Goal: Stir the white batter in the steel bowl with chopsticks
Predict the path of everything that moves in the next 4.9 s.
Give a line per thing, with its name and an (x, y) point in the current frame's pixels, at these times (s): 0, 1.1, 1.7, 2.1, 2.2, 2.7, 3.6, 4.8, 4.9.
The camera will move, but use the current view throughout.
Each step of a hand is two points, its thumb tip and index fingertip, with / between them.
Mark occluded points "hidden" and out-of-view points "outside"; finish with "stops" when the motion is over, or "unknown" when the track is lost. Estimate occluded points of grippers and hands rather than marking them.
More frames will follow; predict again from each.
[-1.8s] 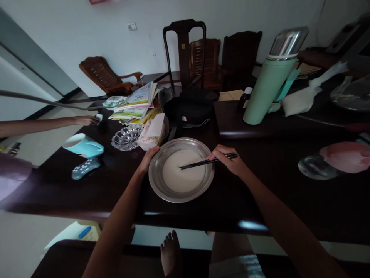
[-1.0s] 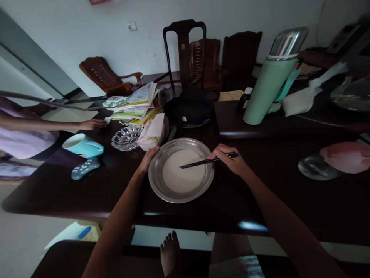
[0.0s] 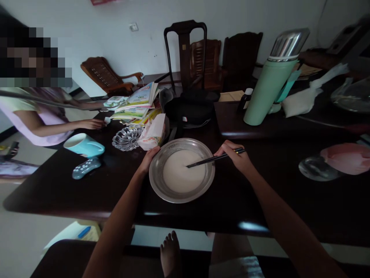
pair of black chopsticks: (215, 158) (213, 156) (206, 164) (207, 163) (209, 159) (213, 157) (208, 161) (209, 159) (216, 158)
right hand: (219, 146)/(214, 158) (217, 148)/(213, 158) (212, 154)/(209, 163) (214, 152)/(210, 162) (214, 151)/(210, 160) (216, 149)/(211, 158) (214, 152)/(210, 160) (215, 151)/(211, 160) (218, 147)/(214, 158)

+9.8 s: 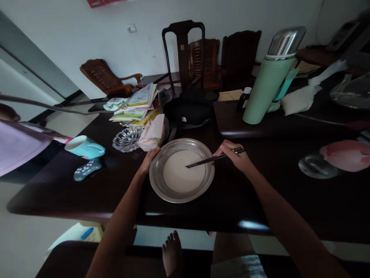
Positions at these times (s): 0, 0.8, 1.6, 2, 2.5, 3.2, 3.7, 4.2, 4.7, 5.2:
pair of black chopsticks: (214, 158) (214, 160) (211, 162) (208, 163) (211, 158) (207, 160) (212, 161) (209, 165) (204, 164) (210, 159)
right hand: (217, 147)/(213, 159) (216, 149)/(213, 161) (216, 149)/(211, 161) (215, 150)/(211, 161) (215, 148)/(212, 158) (214, 151)/(212, 160) (216, 149)/(214, 160) (214, 152)/(211, 162) (212, 154)/(209, 162) (216, 150)/(213, 159)

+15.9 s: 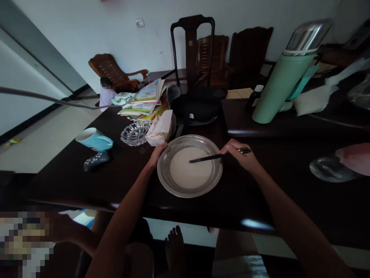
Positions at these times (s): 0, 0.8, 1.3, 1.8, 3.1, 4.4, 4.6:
pair of black chopsticks: (219, 156) (219, 156) (223, 158) (216, 163) (219, 155) (219, 162) (220, 157)

